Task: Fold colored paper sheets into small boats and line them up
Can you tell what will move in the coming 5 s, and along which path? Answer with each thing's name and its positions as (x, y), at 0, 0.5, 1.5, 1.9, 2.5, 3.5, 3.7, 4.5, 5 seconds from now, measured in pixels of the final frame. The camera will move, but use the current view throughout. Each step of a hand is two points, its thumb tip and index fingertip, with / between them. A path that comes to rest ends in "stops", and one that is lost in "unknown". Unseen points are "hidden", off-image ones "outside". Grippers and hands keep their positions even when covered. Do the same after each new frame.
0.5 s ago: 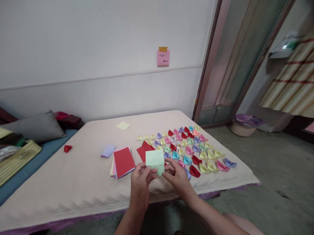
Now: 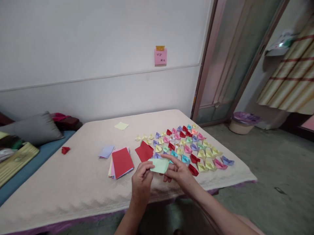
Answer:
left hand: (152, 171)/(154, 167) (152, 173)/(156, 169) (157, 172)/(148, 159) (161, 172)/(157, 163) (160, 174)/(162, 171) (161, 173)/(161, 175) (161, 174)/(162, 175) (162, 175)/(161, 178) (155, 170)/(154, 167)
right hand: (165, 171)/(161, 156) (163, 170)/(162, 169) (164, 166)/(169, 158) (164, 168)/(166, 156) (164, 168)/(164, 158) (165, 169)/(166, 164) (165, 169)/(165, 162) (164, 170)/(169, 167) (165, 168)/(169, 165)

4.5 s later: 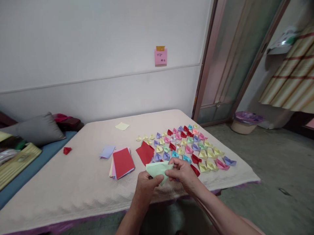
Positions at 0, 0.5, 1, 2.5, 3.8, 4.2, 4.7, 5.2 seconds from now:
light green paper sheet: (159, 170) (160, 170) (160, 170) (160, 168) (159, 174) (160, 181) (160, 174) (157, 172)
left hand: (163, 175)/(162, 179) (156, 170)/(155, 168) (159, 175)/(154, 165) (157, 172)/(148, 164) (152, 165)/(151, 170) (157, 170)/(157, 174) (152, 168)/(150, 166) (151, 169)/(152, 168)
right hand: (165, 171)/(170, 168) (166, 169)/(170, 166) (166, 169)/(168, 166) (168, 167)/(172, 167) (163, 175)/(164, 170) (163, 182)/(162, 183) (164, 177)/(158, 173) (162, 178)/(155, 177)

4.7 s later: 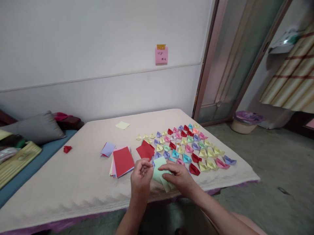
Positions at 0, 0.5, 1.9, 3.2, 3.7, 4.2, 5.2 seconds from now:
light green paper sheet: (160, 172) (158, 171) (157, 174) (153, 167) (154, 168) (156, 168) (156, 167)
left hand: (152, 166)/(151, 165) (151, 167)/(153, 167) (156, 168)/(152, 167) (156, 167)/(155, 161) (157, 167)/(156, 158) (160, 169)/(159, 159) (158, 168)/(159, 167)
right hand: (164, 175)/(159, 171) (162, 176)/(156, 175) (162, 177)/(158, 180) (165, 172)/(163, 169) (164, 171)/(163, 163) (164, 172)/(163, 155) (161, 167)/(161, 168)

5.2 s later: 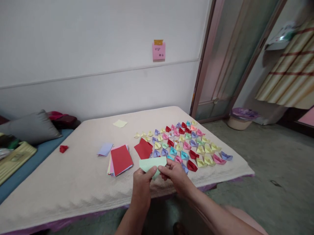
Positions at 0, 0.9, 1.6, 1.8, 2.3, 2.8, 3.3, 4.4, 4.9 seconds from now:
light green paper sheet: (154, 165) (164, 179) (160, 175) (157, 168) (157, 169) (159, 169) (160, 168) (166, 181) (159, 175)
left hand: (156, 166)/(157, 165) (162, 178)/(166, 175) (161, 173)/(160, 168) (155, 167)/(155, 162) (153, 167)/(154, 164) (150, 170)/(152, 168) (150, 169)/(150, 173) (159, 175)/(158, 171) (151, 165)/(149, 161)
right hand: (159, 165)/(159, 165) (161, 174)/(157, 175) (164, 174)/(165, 175) (162, 170)/(162, 167) (163, 166)/(165, 164) (167, 167)/(166, 170) (171, 170)/(167, 163) (163, 174)/(164, 176) (161, 171)/(162, 172)

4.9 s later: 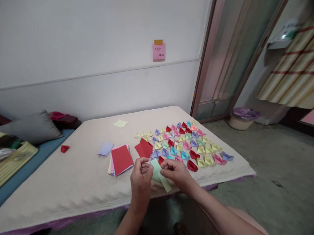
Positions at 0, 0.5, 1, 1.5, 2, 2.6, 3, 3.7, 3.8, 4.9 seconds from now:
light green paper sheet: (159, 175) (158, 176) (157, 172) (159, 173) (157, 176) (158, 184) (155, 171) (154, 169) (155, 169) (154, 173)
left hand: (151, 165)/(149, 161) (153, 167)/(153, 164) (153, 169)/(156, 166) (155, 169)/(157, 172) (155, 168)/(157, 171) (156, 167)/(154, 170) (145, 160)/(144, 169) (156, 165)/(157, 164) (155, 165)/(155, 163) (154, 167)/(152, 168)
right hand: (161, 171)/(162, 172) (161, 170)/(158, 170) (160, 173)/(156, 172) (160, 170)/(157, 169) (160, 172)/(156, 172) (162, 179)/(159, 179) (163, 167)/(162, 163) (167, 160)/(165, 158) (167, 164)/(164, 158) (166, 169)/(164, 167)

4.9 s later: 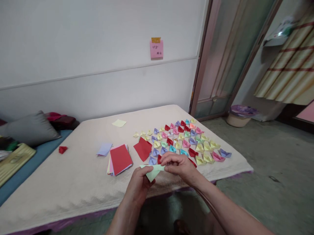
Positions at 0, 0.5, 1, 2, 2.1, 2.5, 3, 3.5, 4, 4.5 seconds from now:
left hand: (153, 166)/(151, 167) (156, 168)/(156, 169) (155, 169)/(155, 169) (154, 165)/(154, 168) (156, 166)/(157, 171) (155, 165)/(155, 169) (156, 169)/(155, 168) (155, 167)/(153, 168) (145, 162)/(145, 165) (141, 162)/(144, 162)
right hand: (164, 168)/(162, 166) (162, 167)/(162, 167) (165, 170)/(162, 174) (163, 166)/(162, 162) (162, 166)/(162, 166) (168, 156)/(166, 165) (159, 165)/(162, 165) (159, 165)/(161, 167) (159, 167)/(160, 170) (162, 166)/(163, 172)

